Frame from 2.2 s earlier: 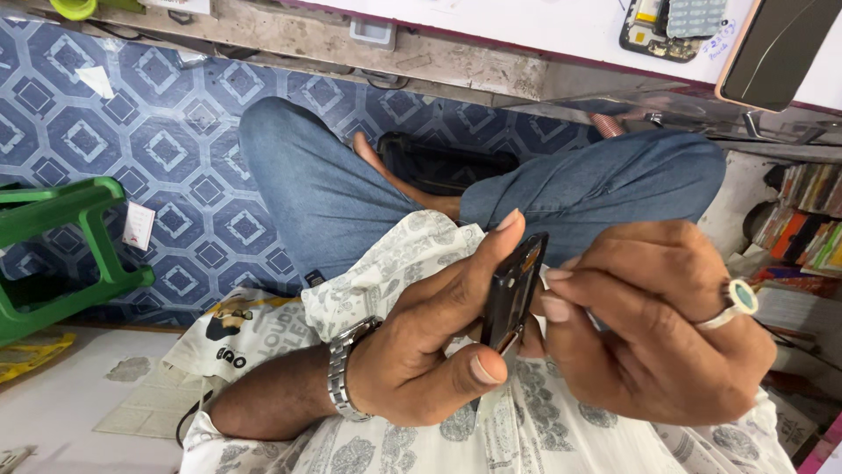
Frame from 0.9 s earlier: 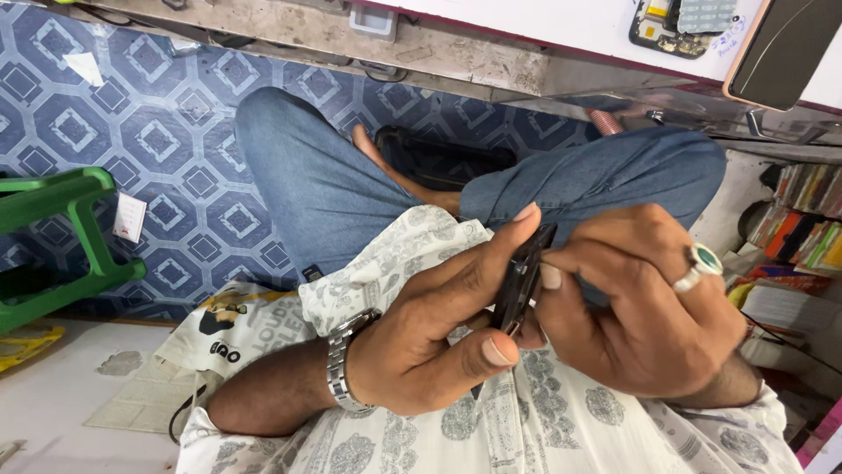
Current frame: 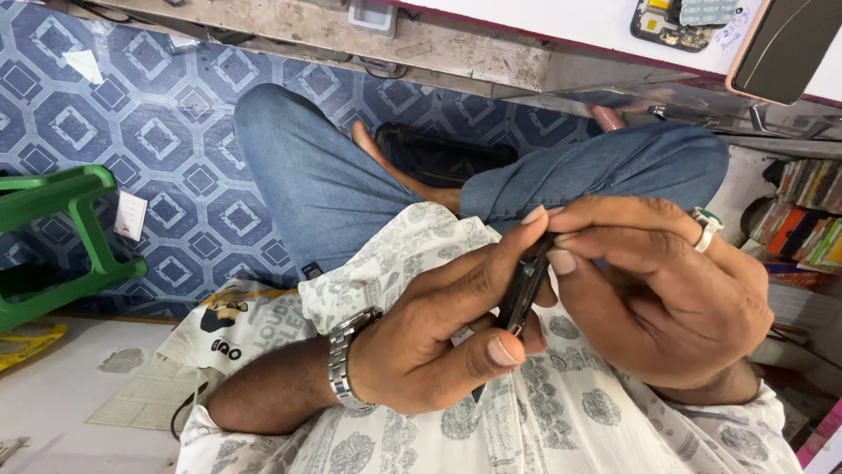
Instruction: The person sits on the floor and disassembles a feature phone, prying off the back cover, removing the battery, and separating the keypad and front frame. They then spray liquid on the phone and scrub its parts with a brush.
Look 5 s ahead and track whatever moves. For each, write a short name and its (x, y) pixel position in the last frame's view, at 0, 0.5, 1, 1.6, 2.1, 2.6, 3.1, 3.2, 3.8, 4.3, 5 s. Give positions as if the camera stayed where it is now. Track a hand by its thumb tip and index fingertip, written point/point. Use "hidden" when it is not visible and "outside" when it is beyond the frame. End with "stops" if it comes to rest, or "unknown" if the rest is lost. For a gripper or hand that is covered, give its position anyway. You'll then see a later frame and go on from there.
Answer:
opened black feature phone with blue circuit board: (526, 284) (525, 281) (529, 280) (530, 275) (529, 280) (527, 272) (527, 267) (527, 267) (525, 275) (500, 280) (475, 229)
small orange strip: hidden hidden hidden (551, 251) (555, 249) hidden hidden hidden (549, 237) (559, 233) (518, 255)
left hand: (512, 354)/(532, 219) (528, 374)/(526, 216) (533, 376)/(523, 222) (524, 339)/(526, 212) (512, 336)/(527, 223) (523, 341)/(527, 213) (529, 338)/(524, 214) (535, 337)/(525, 214) (520, 326)/(525, 215) (486, 296)/(504, 199) (515, 278)/(513, 230)
right hand: (558, 244)/(577, 228) (561, 256)/(565, 249) (551, 249)/(570, 244) (566, 247)/(575, 245) (574, 249)/(581, 244) (565, 252)/(571, 231) (556, 244)/(566, 228) (558, 242)/(569, 231) (568, 233)/(571, 234) (589, 233)/(586, 233) (546, 253)/(537, 257)

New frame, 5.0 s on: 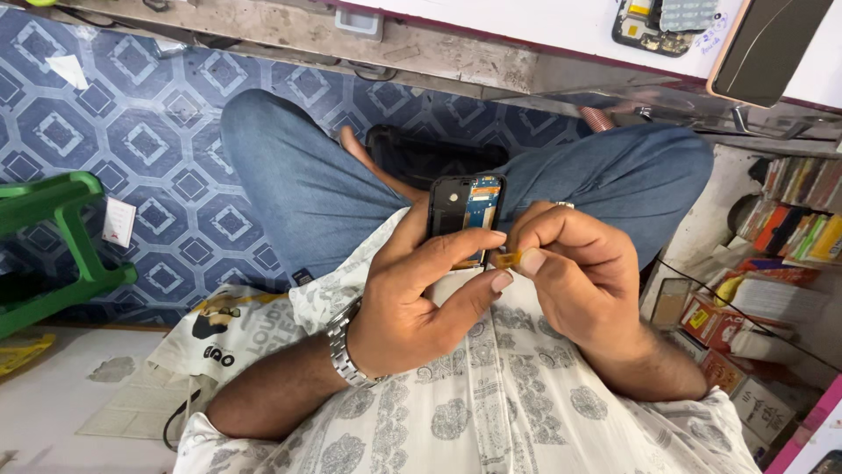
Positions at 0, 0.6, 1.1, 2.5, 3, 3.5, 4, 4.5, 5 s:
opened black feature phone with blue circuit board: (463, 234) (462, 229) (461, 223) (438, 241) (401, 246) (399, 245) (400, 246) (397, 243) (410, 250)
left hand: (504, 283)/(501, 235) (500, 276)/(502, 235) (496, 270)/(498, 231) (469, 265)/(477, 227) (433, 261)/(441, 224) (429, 260)/(437, 222) (430, 262)/(438, 224) (425, 263)/(424, 208) (430, 265)/(375, 155)
right hand: (535, 257)/(525, 260) (529, 252)/(520, 259) (532, 249)/(519, 252) (533, 179)/(543, 185) (563, 77)/(569, 81) (561, 66)/(571, 76) (566, 58)/(574, 69) (564, 63)/(584, 78) (541, 56)/(570, 77)

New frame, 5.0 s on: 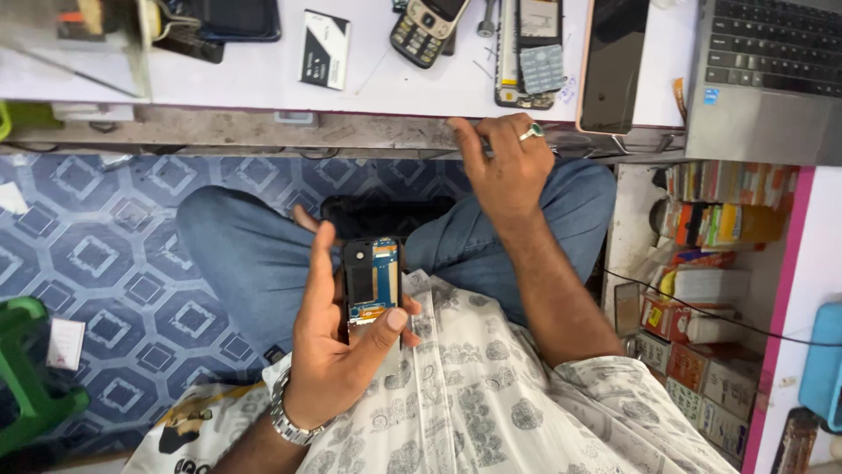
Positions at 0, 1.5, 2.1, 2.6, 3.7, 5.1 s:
opened black feature phone with blue circuit board: (372, 303) (374, 359) (372, 365) (350, 349) (337, 339) (344, 337)
left hand: (392, 313)/(326, 224) (318, 342)/(355, 251) (319, 343)/(357, 262) (299, 331)/(333, 258) (282, 321)/(317, 256) (289, 319)/(319, 246)
right hand: (453, 120)/(480, 133) (468, 224)/(468, 222) outside outside outside outside

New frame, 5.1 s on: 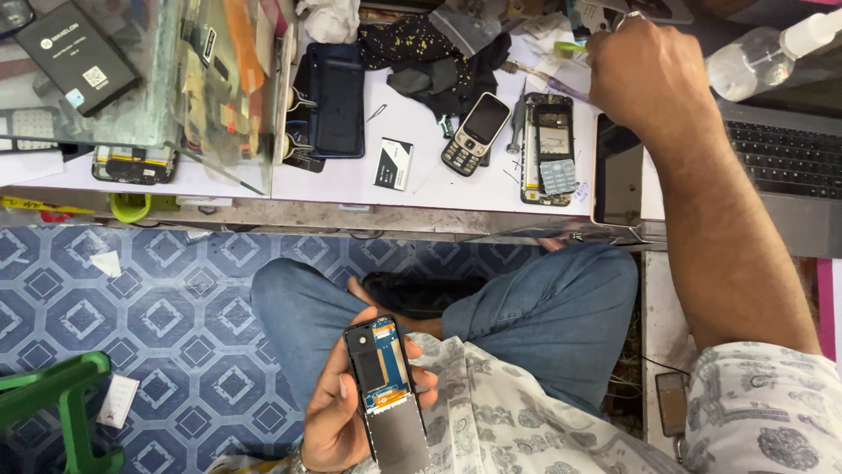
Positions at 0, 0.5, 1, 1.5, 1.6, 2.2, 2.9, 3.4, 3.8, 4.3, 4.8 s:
opened black feature phone with blue circuit board: (387, 396) (383, 397) (380, 394) (360, 369) (359, 367) (355, 361) (367, 334) (349, 369) stops
lime green toothbrush: (574, 50) (578, 57) (577, 78) (832, 153) (830, 128) (821, 106) (817, 154) (822, 118) (830, 110) (829, 120) outside
left hand: (342, 375)/(370, 313) (340, 376)/(369, 314) (334, 376)/(364, 315) (324, 345)/(352, 301) (325, 343)/(352, 301) (318, 347)/(345, 303) (328, 319)/(375, 289) (312, 348)/(338, 305) stops
right hand: (604, 70)/(597, 62) (583, 61)/(579, 50) (570, 82)/(568, 61) outside/(831, 54) outside/(836, 36) (784, 20)/(793, 32) outside/(803, 22) (816, 5)/(808, 25) (816, 1)/(810, 23) (815, 18)/(814, 36) (811, 10)/(809, 33)

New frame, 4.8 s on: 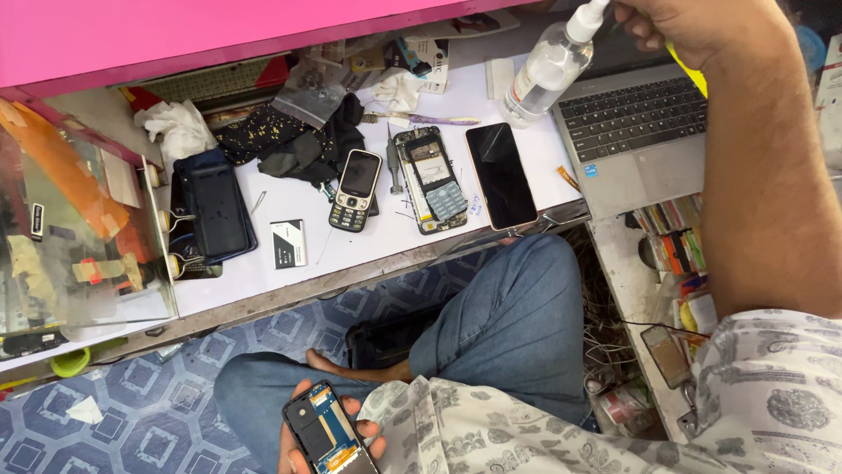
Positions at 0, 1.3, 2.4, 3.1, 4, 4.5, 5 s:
opened black feature phone with blue circuit board: (330, 442) (329, 412) (326, 420) (326, 431) (335, 433) (340, 437) (335, 443)
lime green toothbrush: (684, 63) (640, 73) (645, 74) (646, 77) (643, 80) (636, 82) (567, 226)
left hand: (289, 437)/(306, 383) (283, 413)/(305, 356) (284, 414)/(304, 362) (285, 430)/(300, 377) (292, 422)/(310, 369) (294, 430)/(312, 375) (290, 434)/(309, 380)
right hand: outside/(619, 3) outside/(598, 8) outside/(608, 2) outside/(611, 3) stops

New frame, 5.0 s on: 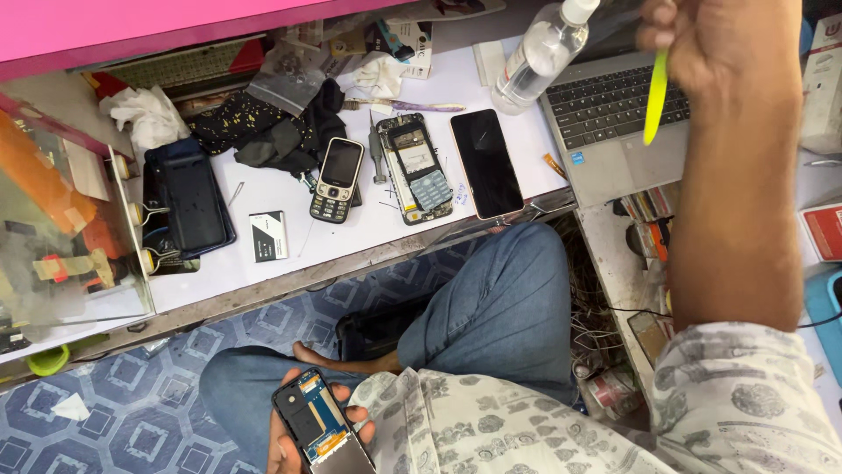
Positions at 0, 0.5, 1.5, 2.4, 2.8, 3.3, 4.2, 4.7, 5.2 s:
opened black feature phone with blue circuit board: (324, 435) (338, 424) (399, 421) (402, 431) (402, 427) (404, 420) (359, 402) (354, 408) (346, 388)
lime green toothbrush: (554, 215) (491, 348) (444, 339) (435, 362) (433, 369) (440, 384) (497, 267) (475, 151) (466, 153)
left hand: (278, 428)/(297, 373) (294, 412)/(312, 358) (352, 396)/(393, 333) (354, 413)/(399, 343) (356, 410)/(398, 339) (355, 400)/(399, 334) (313, 388)/(352, 347) (309, 394)/(346, 356) (304, 375)/(343, 348)

